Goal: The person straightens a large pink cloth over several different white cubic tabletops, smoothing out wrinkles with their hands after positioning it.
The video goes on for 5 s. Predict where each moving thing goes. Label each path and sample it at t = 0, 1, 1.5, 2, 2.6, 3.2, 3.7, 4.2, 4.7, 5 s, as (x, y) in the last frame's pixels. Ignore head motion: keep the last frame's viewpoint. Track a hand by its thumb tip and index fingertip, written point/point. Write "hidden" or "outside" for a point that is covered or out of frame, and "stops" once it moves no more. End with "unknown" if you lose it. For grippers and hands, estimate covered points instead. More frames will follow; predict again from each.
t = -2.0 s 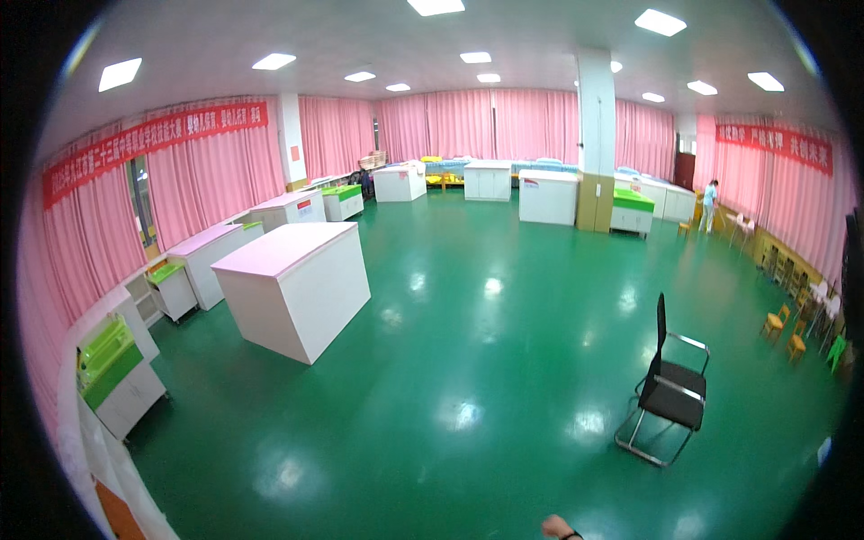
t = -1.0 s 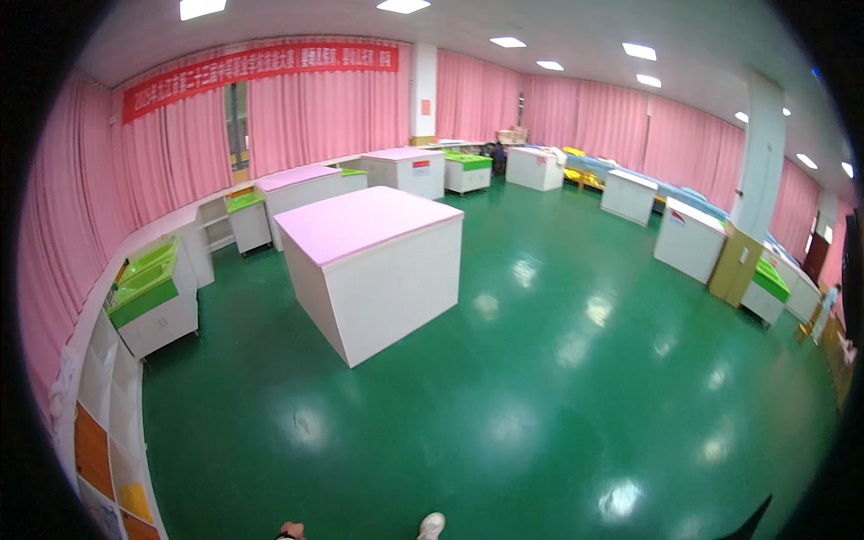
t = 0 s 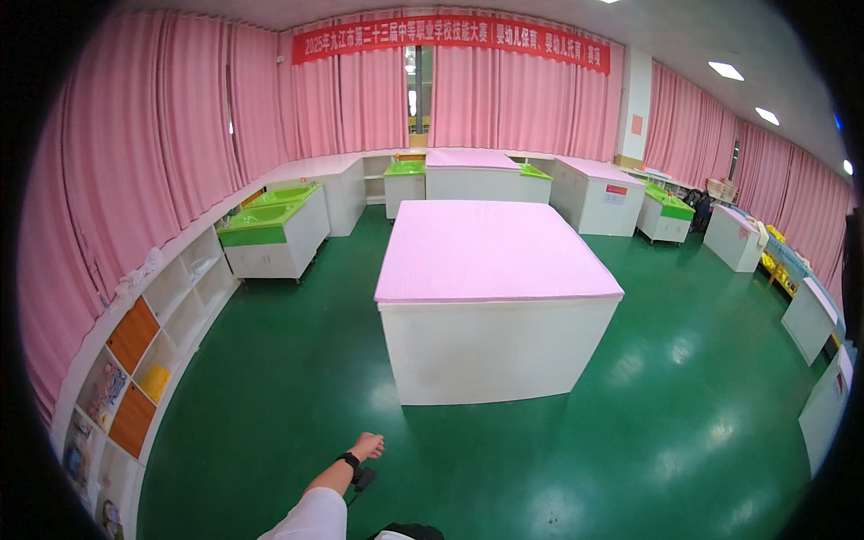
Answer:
pink cloth-covered mat: (489, 246) (489, 246) (508, 256) (529, 255) (539, 263) (540, 263) (547, 248) (559, 238) (550, 219) (543, 202)
left hand: (379, 434)/(379, 440) (493, 325)/(490, 333) (499, 333)/(498, 339) (528, 338)/(527, 343) (548, 321)/(548, 332) (475, 299)/(455, 307) (485, 288)/(461, 297) (494, 218)/(476, 216) (500, 183)/(487, 179) (492, 170)/(480, 167)
right hand: outside (616, 328)/(619, 327) (594, 307)/(597, 309) (610, 303)/(609, 309) (598, 269)/(595, 278) (622, 255)/(627, 255) (636, 262)/(638, 262) (622, 227)/(623, 227) (611, 208)/(613, 208) (605, 187)/(606, 188)

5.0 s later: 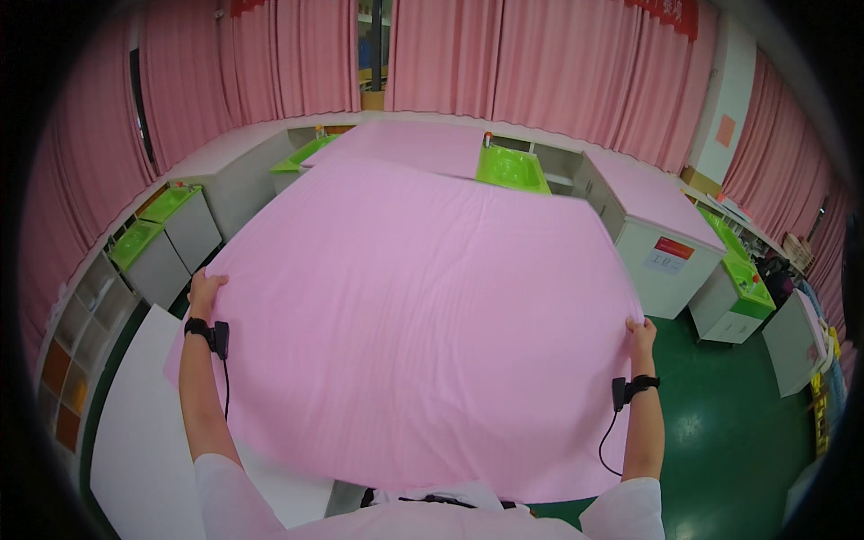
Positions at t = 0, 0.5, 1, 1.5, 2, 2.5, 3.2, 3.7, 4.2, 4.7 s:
pink cloth-covered mat: (419, 331) (412, 220) (383, 178) (395, 149) (396, 152) (404, 148) (409, 149) (408, 154) (403, 154) (400, 146)
left hand: (221, 280)/(203, 267) (251, 207)/(231, 206) (258, 168)/(241, 168) (299, 128)/(284, 127) (299, 153)/(292, 154) (297, 195)/(286, 200) (294, 189)/(295, 197) (290, 179)/(292, 188) (290, 176)/(286, 181) (296, 173)/(291, 183)
right hand: (631, 319)/(634, 316) (573, 219)/(575, 220) (518, 171)/(521, 172) (505, 147)/(508, 148) (495, 181)/(503, 183) (499, 190)/(507, 194) (494, 189)/(502, 193) (480, 187)/(488, 193) (470, 200)/(476, 214) (475, 202)/(479, 215)

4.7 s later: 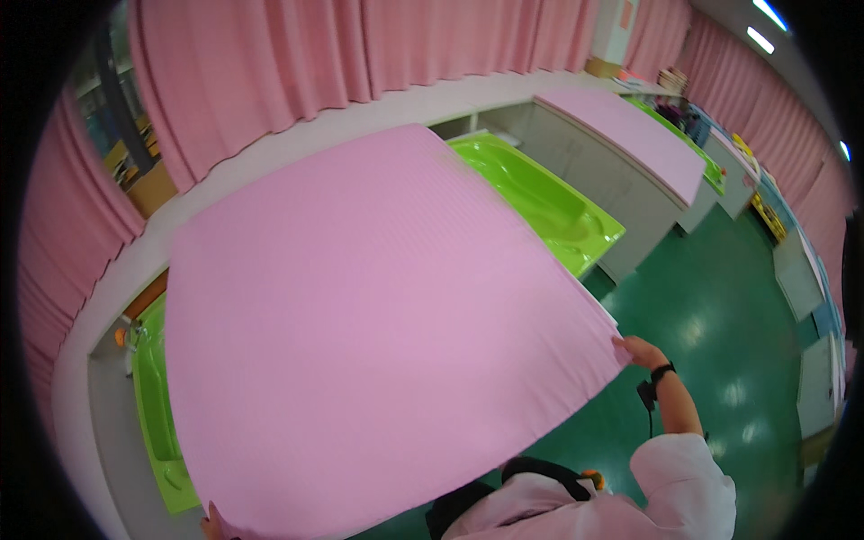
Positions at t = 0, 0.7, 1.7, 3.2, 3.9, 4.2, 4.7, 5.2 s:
pink cloth-covered mat: (375, 324) (352, 324) (328, 413) (452, 304) (632, 172) stops
pink cloth-covered mat: (635, 135) (635, 135) (635, 135) (635, 135) (635, 135) (635, 135) (635, 135) (651, 154)
left hand: (211, 493)/(218, 500) (233, 503)/(233, 523) (173, 500)/(174, 504) (251, 445)/(243, 447) (546, 222)/(535, 222) (624, 216)/(615, 216) (665, 208)/(653, 212) (667, 213)/(662, 219)
right hand: (627, 347)/(627, 355) (639, 307)/(640, 312) (663, 222)/(659, 221) (616, 335)/(627, 313) (695, 371)/(694, 368) (718, 369)/(716, 372) (737, 361)/(734, 366) (728, 263)/(726, 267)

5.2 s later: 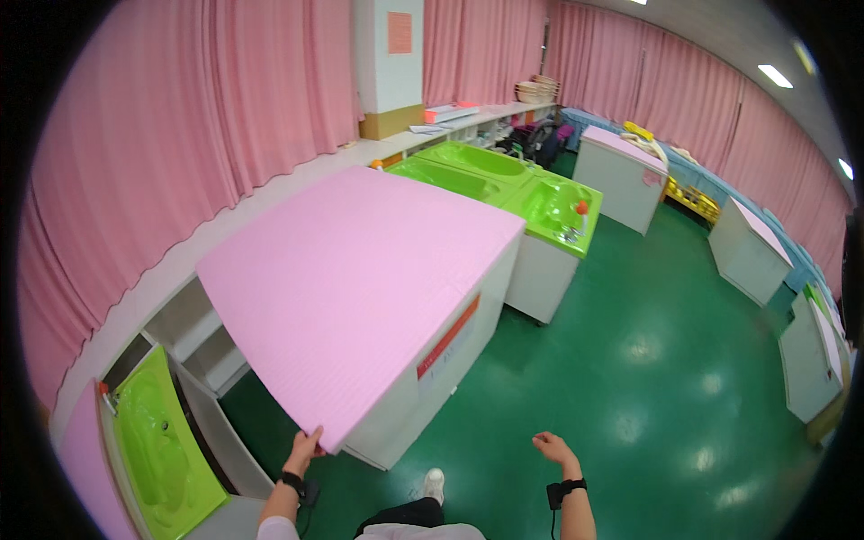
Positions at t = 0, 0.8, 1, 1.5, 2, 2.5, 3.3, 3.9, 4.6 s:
pink cloth-covered mat: (358, 277) (384, 321) (373, 350) (348, 378) (340, 411) (288, 467) outside hidden hidden
left hand: (325, 426)/(325, 431) outside outside (380, 536)/outside outside outside unknown
right hand: (538, 442)/(540, 440) (514, 259)/(519, 249) (512, 256)/(522, 240) (497, 235)/(502, 224) (480, 229)/(478, 213) (472, 258)/(465, 233) (206, 394)/(199, 367) (137, 464)/(132, 437) unknown

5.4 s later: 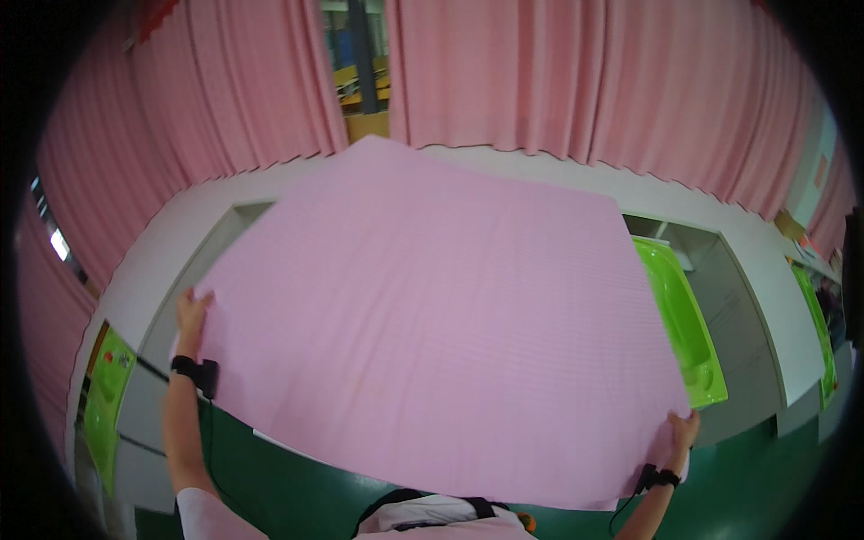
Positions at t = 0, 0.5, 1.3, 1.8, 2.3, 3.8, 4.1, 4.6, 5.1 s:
pink cloth-covered mat: (439, 331) (474, 335) (482, 324) (450, 326) (463, 326) hidden hidden hidden hidden
left hand: (209, 313)/(197, 309) (254, 332)/(243, 330) (257, 375)/(247, 370) (250, 368)/(252, 384) (245, 359)/(254, 375) (722, 455)/(718, 452) (724, 517)/(719, 513) (716, 496)/(712, 489) (738, 522)/(738, 516)
right hand: (665, 412)/(678, 402) (635, 467)/(658, 483) (664, 455)/(667, 456) (673, 457)/(668, 465) (653, 464)/(652, 468) outside outside outside unknown

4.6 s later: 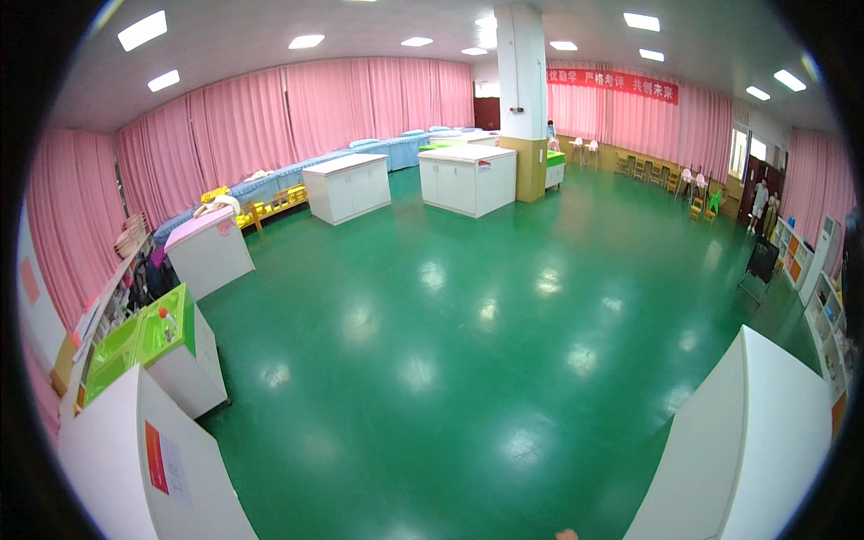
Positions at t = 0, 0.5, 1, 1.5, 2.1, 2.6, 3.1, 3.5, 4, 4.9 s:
pink cloth-covered mat: (468, 153) (468, 153) (468, 153) (468, 153) (468, 153) (468, 153) (468, 153) (468, 153) (468, 153) (441, 162)
left hand: outside (327, 482)/(319, 482) (348, 370)/(343, 373) (361, 348)/(356, 355) (377, 265)/(373, 270) unknown
right hand: (536, 521)/(537, 523) (533, 462)/(540, 463) (521, 412)/(527, 417) (502, 303)/(505, 307) (495, 294)/(499, 298) (460, 223)/(462, 225) (475, 246)/(480, 249) (460, 220)/(465, 223) (470, 187)/(471, 189) (469, 182)/(472, 184)

